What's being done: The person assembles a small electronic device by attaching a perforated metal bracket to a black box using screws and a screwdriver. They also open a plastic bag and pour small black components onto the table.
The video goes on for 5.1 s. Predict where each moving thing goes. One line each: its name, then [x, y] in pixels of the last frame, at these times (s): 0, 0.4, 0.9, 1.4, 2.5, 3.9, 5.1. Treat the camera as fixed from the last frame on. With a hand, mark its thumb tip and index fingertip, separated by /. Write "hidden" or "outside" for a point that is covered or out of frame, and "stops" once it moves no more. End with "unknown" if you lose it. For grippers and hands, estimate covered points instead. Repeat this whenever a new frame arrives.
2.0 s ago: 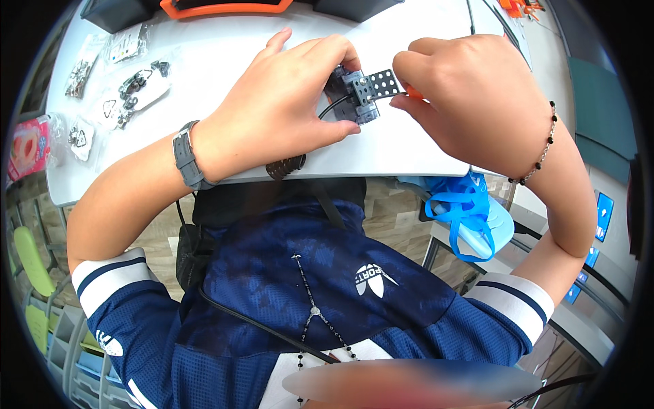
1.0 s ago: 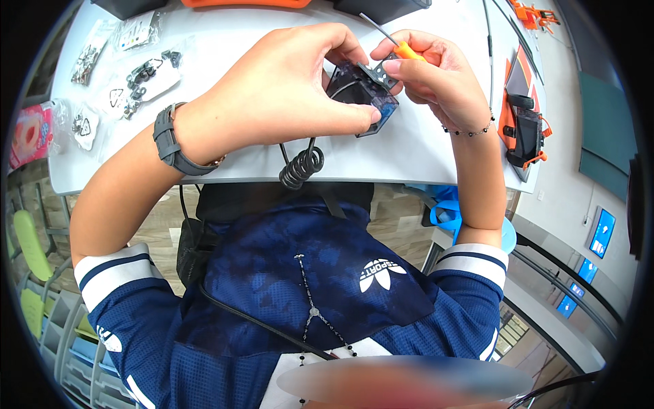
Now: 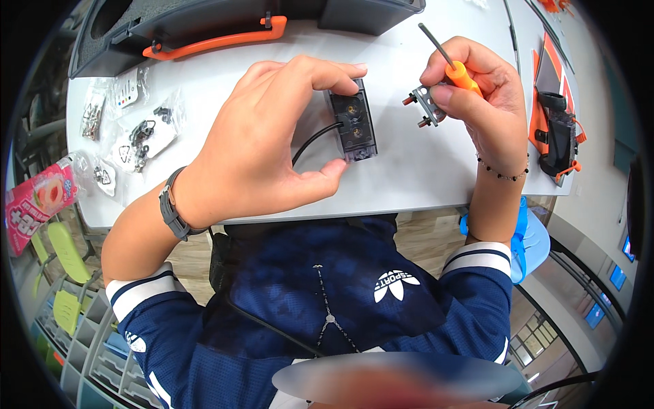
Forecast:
black box with coiled cable: [354, 121] [323, 94] stops
perforated metal bracket: [427, 104] [407, 88] [400, 72] [392, 54] [381, 60] hidden hidden
orange-handled screwdriver: [456, 71] [434, 56] [430, 45] [416, 34] [401, 41] [397, 54] [374, 57]
small red-tipped screw: [409, 100] [391, 83] hidden hidden hidden hidden hidden
small red-tipped screw: [424, 123] [405, 103] hidden hidden hidden hidden hidden
left hand: [315, 156]/[341, 89] [312, 124]/[326, 52] [381, 97]/[372, 63] [374, 69]/[363, 48] [364, 63]/[355, 49] [369, 54]/[355, 72] [353, 55]/[346, 69]
right hand: [434, 92]/[426, 77] [419, 76]/[407, 66] [416, 63]/[402, 57] [404, 48]/[394, 42] [393, 55]/[379, 50] [395, 64]/[392, 43] [378, 72]/[372, 54]

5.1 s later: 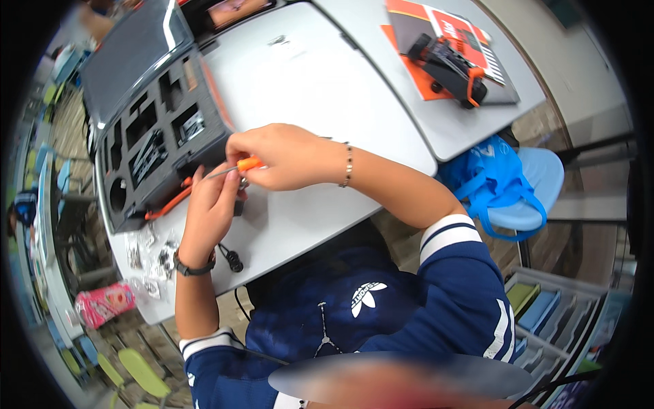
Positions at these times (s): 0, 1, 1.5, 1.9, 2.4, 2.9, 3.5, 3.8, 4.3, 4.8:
black box with coiled cable: [238, 207] [238, 207] [238, 207] [238, 207] [238, 207] [238, 207] [251, 210] [258, 211] stops
perforated metal bracket: hidden [249, 125] [250, 127] [245, 130] [206, 164] [212, 183] stops
orange-handled screwdriver: [242, 165] [291, 103] [274, 145] [279, 140] [284, 113] [277, 142] [284, 167] [280, 185] [280, 207] [284, 199]
small red-tipped screw: hidden hidden hidden hidden [273, 127] [268, 160] [274, 184] [262, 198] [262, 201] [261, 205]
left hand: [234, 171]/[246, 177] [244, 149]/[249, 164] [247, 151]/[250, 165] [241, 152]/[242, 163] [199, 172]/[194, 177] [202, 190]/[196, 193] [233, 229]/[226, 201] [244, 231]/[235, 201] [258, 233]/[245, 202] [256, 232]/[246, 201]
right hand: [248, 172]/[243, 162] [277, 114]/[269, 107] [268, 142]/[246, 139] [266, 142]/[256, 134] [273, 126]/[271, 124] [270, 161]/[270, 157] [277, 188]/[271, 178] [278, 195]/[256, 188] [288, 195]/[258, 197] [291, 193]/[259, 198]

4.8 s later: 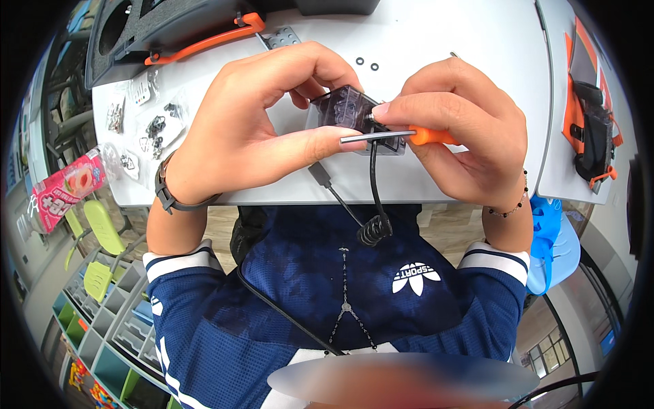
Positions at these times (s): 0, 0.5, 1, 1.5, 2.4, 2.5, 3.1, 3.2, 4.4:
black box with coiled cable: [353, 118] [347, 124] [367, 121] [320, 101] [322, 108] [322, 107] [322, 103] [322, 102] [321, 108]
orange-handled screwdriver: [416, 134] [409, 127] [448, 88] [439, 39] [448, 89] [447, 85] [444, 86] [442, 90] [436, 88]
small red-tipped screw: [372, 117] [374, 110] [377, 103] [333, 64] [354, 87] [354, 85] [355, 82] [354, 81] [355, 88]
left hand: [340, 151]/[346, 94] [345, 154]/[348, 98] [360, 123]/[358, 80] [288, 26]/[374, 56] [340, 53]/[360, 59] [340, 53]/[360, 57] [340, 64]/[354, 52] [338, 65]/[353, 52] [342, 76]/[351, 62]
right hand: [419, 126]/[386, 111] [391, 128]/[384, 108] [403, 97]/[411, 80] [424, 41]/[432, 25] [465, 104]/[452, 71] [466, 102]/[453, 69] [453, 96]/[445, 65] [445, 100]/[441, 67] [441, 104]/[442, 70]

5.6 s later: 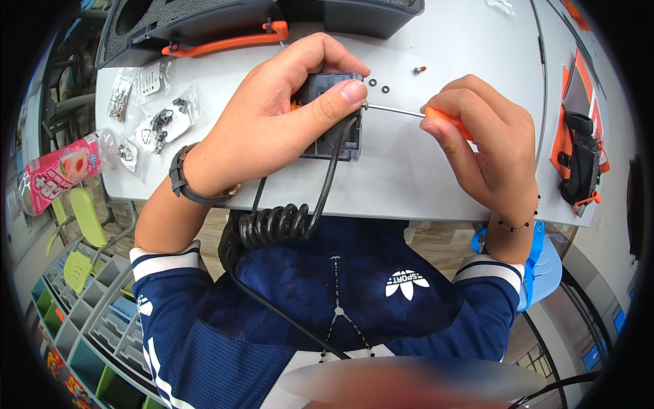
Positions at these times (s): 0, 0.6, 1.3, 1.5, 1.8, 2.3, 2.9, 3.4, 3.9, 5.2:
black box with coiled cable: [331, 119] [333, 124] [331, 120] [335, 119] [335, 125] [371, 160] [354, 149] [337, 111] [332, 117] [332, 117]
orange-handled screwdriver: [430, 117] [428, 125] [425, 117] [426, 122] [426, 120] [436, 149] [405, 140] [450, 69] hidden hidden
small red-tipped screw: [365, 105] [365, 113] [363, 109] [364, 106] [368, 113] [377, 125] [388, 139] [419, 59] hidden hidden
left hand: [360, 94]/[362, 78] [361, 101]/[362, 88] [355, 95]/[357, 84] [357, 94]/[361, 81] [362, 105]/[365, 89] [387, 155]/[386, 122] [370, 140]/[370, 111] [346, 93]/[337, 75] [400, 80]/[402, 54] [348, 80]/[334, 64]
right hand: [426, 122]/[441, 110] [423, 132]/[436, 119] [433, 126]/[432, 111] [427, 126]/[428, 108] [418, 127]/[425, 121] [415, 157]/[413, 141] [413, 139]/[416, 134] [435, 67]/[436, 58] [425, 62]/[423, 55] [483, 23]/[492, 6]

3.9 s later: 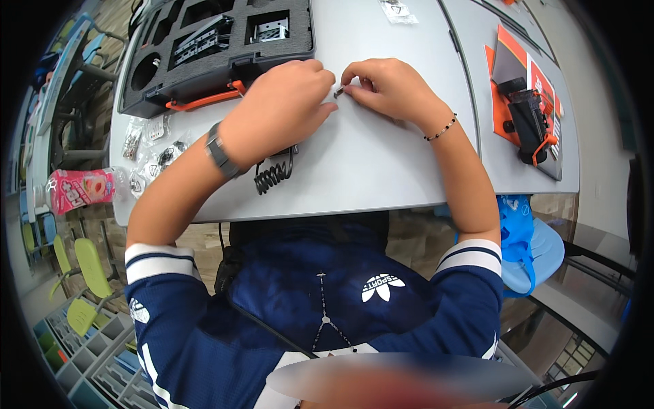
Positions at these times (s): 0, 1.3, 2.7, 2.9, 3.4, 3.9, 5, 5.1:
small plastic bag of silver screws: [133, 140] [133, 140] [151, 119] [124, 120] [170, 139] [205, 138] [170, 127] [167, 127]
small red-tipped screw: [338, 93] hidden [157, 243] [141, 240] hidden hidden hidden hidden
left hand: [329, 108]/[326, 88] [263, 102]/[260, 98] [161, 243]/[162, 241] [148, 241]/[148, 237] [153, 164]/[139, 166] [180, 144]/[173, 141] [163, 127]/[159, 121] [158, 127]/[155, 121]
right hand: [353, 91]/[351, 86] [401, 43]/[404, 25] [140, 108]/[142, 102] [115, 117]/[110, 104] [165, 142]/[155, 115] [189, 122]/[186, 106] [174, 138]/[183, 132] [171, 140]/[178, 134]

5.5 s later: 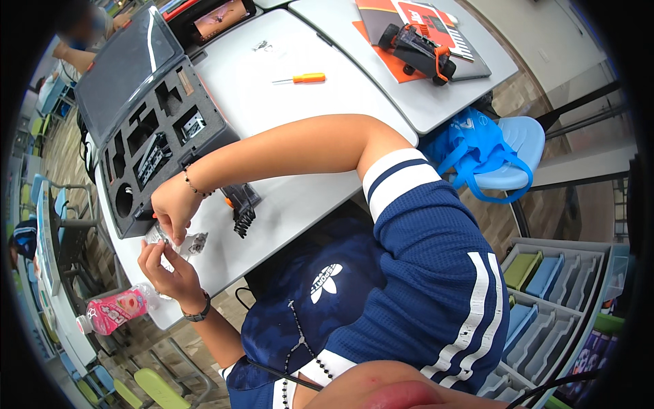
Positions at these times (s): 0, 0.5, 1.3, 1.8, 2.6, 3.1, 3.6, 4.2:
small plastic bag of silver screws: [159, 237] [194, 231] [185, 222] [190, 220] [184, 226] [185, 232] [142, 259] [139, 248]
left hand: [162, 244]/[159, 242] [185, 243]/[181, 242] [175, 231]/[170, 229] [178, 229]/[175, 226] [174, 238]/[170, 230] [172, 244]/[170, 239] [144, 244]/[142, 242] [124, 252]/[118, 245]
right hand: [180, 246]/[183, 237] [191, 234]/[192, 224] [177, 221]/[181, 215] [180, 222]/[184, 217] [171, 223]/[176, 219] [172, 224]/[176, 219] [159, 211]/[158, 201] [345, 21]/[345, 22]

